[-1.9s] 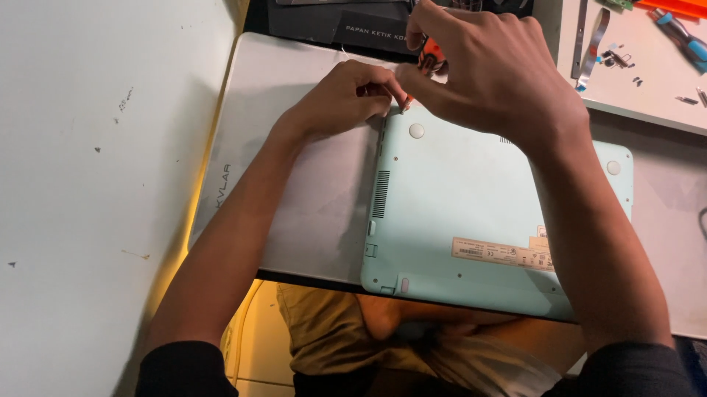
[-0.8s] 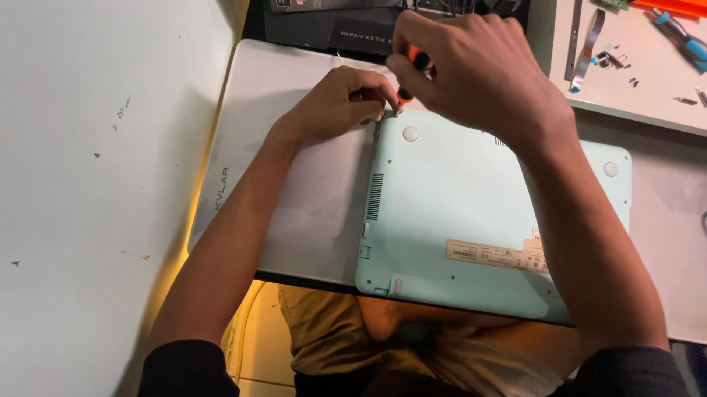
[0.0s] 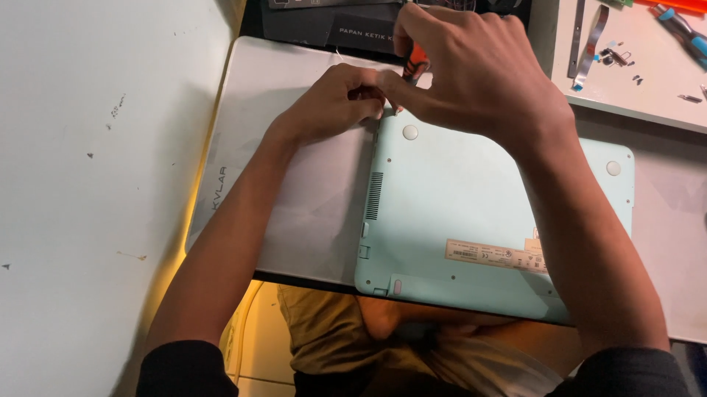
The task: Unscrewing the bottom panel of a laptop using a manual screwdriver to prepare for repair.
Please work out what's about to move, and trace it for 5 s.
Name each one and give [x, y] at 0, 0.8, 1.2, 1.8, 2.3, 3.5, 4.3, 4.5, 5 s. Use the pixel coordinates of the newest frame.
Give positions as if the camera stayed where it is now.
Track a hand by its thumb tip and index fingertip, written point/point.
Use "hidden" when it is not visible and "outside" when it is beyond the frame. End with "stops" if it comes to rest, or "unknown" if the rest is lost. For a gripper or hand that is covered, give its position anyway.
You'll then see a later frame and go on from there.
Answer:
orange and black screwdriver: [415, 64] [416, 63] [413, 63] [423, 54] [425, 52] [420, 51] [537, 79] [565, 85] [546, 106]
small silver screw: [395, 114] [393, 114] [392, 115] [392, 114] [389, 108] [384, 107] [344, 110] [334, 110] [310, 112]
left hand: [374, 112]/[391, 111] [370, 113]/[392, 111] [369, 112]/[392, 110] [385, 128]/[393, 118] [380, 110]/[388, 106] [374, 115]/[377, 109] [328, 85]/[329, 89] [379, 112]/[378, 106] [414, 145]/[421, 120]
right hand: [389, 68]/[421, 46] [408, 62]/[413, 41] [413, 51]/[413, 41] [429, 34]/[429, 32] [429, 31]/[433, 26] [426, 33]/[429, 24] unknown

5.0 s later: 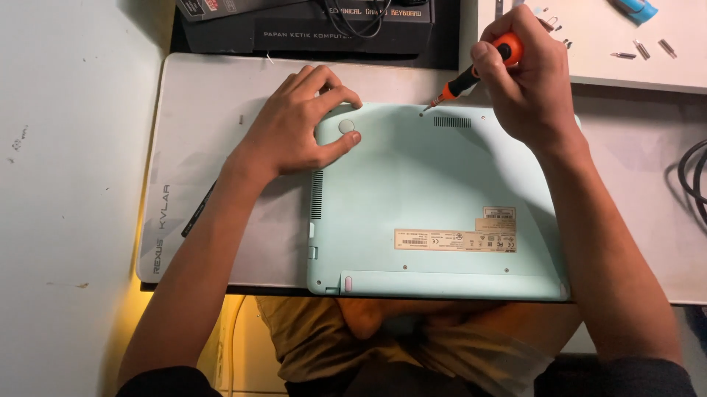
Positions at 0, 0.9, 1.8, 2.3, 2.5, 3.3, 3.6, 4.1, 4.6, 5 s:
orange and black screwdriver: [475, 73] [449, 75] [440, 78] [436, 83] [433, 94] [437, 82] [438, 79] [436, 75] [429, 80] [436, 72]
left hand: [353, 134]/[355, 108] [365, 132]/[370, 106] [421, 158]/[431, 111] [424, 156]/[423, 109] [421, 154]/[417, 111] [397, 106]/[419, 92] [394, 108]/[419, 94] [396, 113]/[420, 97] [405, 120]/[415, 105] [401, 117]/[418, 111]
right hand: [477, 49]/[486, 49] [447, 72]/[468, 61] [425, 84]/[450, 78] [451, 89]/[435, 80] [426, 70]/[456, 82] [423, 69]/[450, 60] [424, 61]/[445, 64] [422, 85]/[437, 60] [403, 74]/[443, 57] [428, 63]/[447, 58]

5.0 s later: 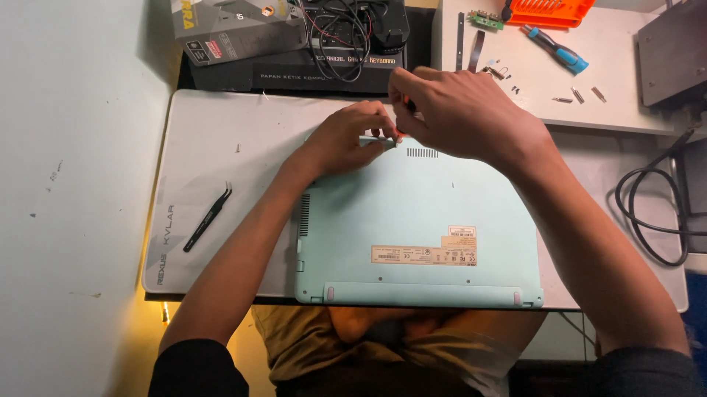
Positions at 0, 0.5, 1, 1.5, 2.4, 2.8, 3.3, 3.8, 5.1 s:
left hand: [379, 147]/[393, 143] [377, 144]/[391, 143] [380, 147]/[391, 141] [381, 162]/[385, 140] [397, 172]/[391, 142] stops
right hand: [400, 105]/[415, 101] [394, 107]/[418, 98] [397, 118]/[412, 97] [405, 115]/[421, 101] [401, 107]/[419, 103] [406, 113]/[407, 103] [398, 113]/[412, 93] [403, 125]/[402, 97] [397, 115]/[431, 96]

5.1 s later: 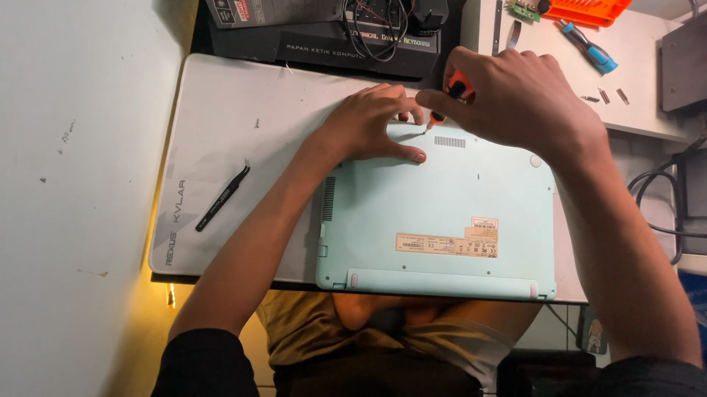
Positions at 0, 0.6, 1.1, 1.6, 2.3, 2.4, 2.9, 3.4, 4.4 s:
orange and black screwdriver: [449, 100] [452, 101] [472, 85] [494, 88] [509, 106] [512, 110] [522, 117] [505, 148] [496, 132]
small silver screw: [424, 133] [425, 134] [426, 124] [358, 125] [262, 126] stops
small silver screw: hidden hidden [469, 139] [469, 139] [469, 139] [469, 139] [488, 139] [490, 141] [479, 142]
left hand: [422, 165]/[416, 125] [424, 166]/[415, 126] [427, 143]/[428, 116] [288, 98]/[282, 99] [387, 109]/[371, 105] [420, 150]/[409, 130] [443, 178]/[451, 128] [448, 180]/[450, 128] [440, 179]/[449, 130]
right hand: [431, 101]/[468, 84] [436, 107]/[462, 81] [471, 79]/[484, 62] [489, 80]/[504, 68] [506, 101]/[517, 89] [508, 105]/[519, 94] [513, 119]/[524, 108] [506, 142]/[505, 143] [498, 131]/[528, 141]

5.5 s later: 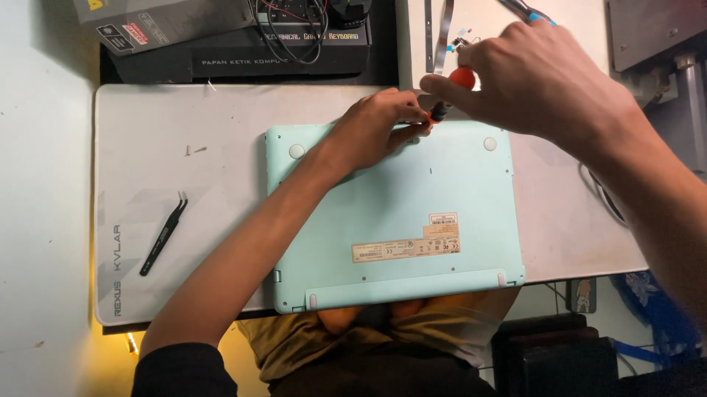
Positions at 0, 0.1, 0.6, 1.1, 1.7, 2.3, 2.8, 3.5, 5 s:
small silver screw: [426, 130] [426, 130] [432, 132] [427, 132] [428, 132] [431, 135] [441, 134] [439, 133] [436, 138]
left hand: [418, 133]/[427, 130] [417, 134]/[425, 131] [423, 168]/[424, 129] [419, 171]/[415, 130] [423, 168]/[416, 128] [422, 171]/[405, 129] stops
right hand: [431, 85]/[465, 82] [436, 94]/[480, 95] [454, 120]/[450, 87] [435, 91]/[470, 76] [437, 97]/[469, 86] [441, 106]/[448, 76] [435, 88]/[459, 73] [453, 98]/[459, 74] [443, 109]/[449, 84]

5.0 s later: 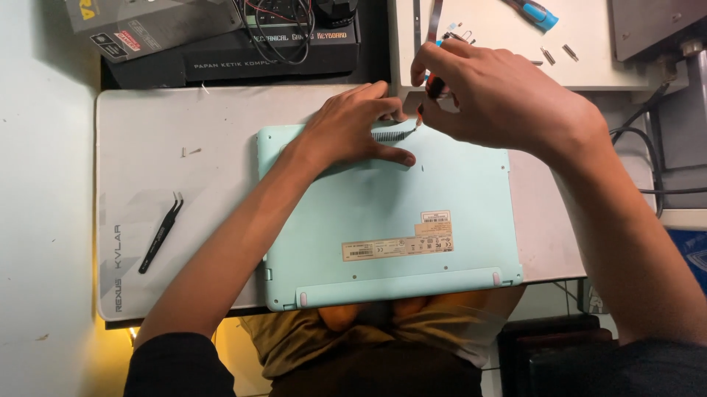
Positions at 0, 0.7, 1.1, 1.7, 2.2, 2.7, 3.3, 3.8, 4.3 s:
right hand: [424, 101]/[430, 76] [431, 109]/[434, 69] [429, 109]/[431, 82] [429, 86]/[431, 69] [418, 88]/[435, 56] [420, 94]/[439, 73] [424, 83]/[441, 71] [432, 104]/[429, 65] [429, 93]/[432, 68]

